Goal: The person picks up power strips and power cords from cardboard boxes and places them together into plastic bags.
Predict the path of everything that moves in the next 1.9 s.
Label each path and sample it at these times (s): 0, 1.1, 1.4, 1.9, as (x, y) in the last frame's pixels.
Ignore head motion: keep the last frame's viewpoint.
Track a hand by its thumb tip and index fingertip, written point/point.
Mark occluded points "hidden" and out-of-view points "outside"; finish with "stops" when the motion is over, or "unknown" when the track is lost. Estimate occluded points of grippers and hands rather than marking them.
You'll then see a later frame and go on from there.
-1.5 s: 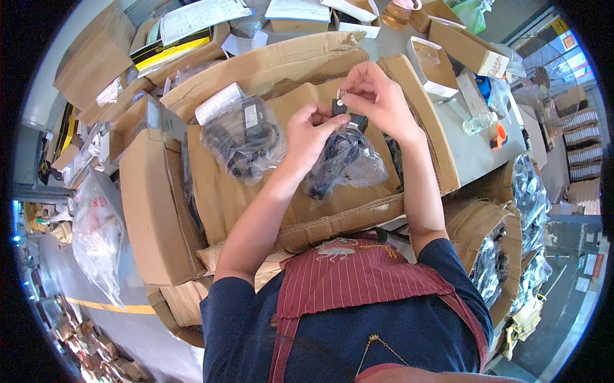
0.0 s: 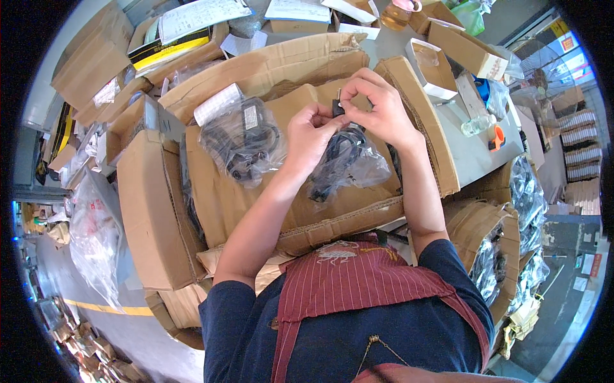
right hand: (350, 107)/(351, 98) (350, 101)/(356, 93) (350, 95)/(350, 97) (359, 167)/(365, 150)

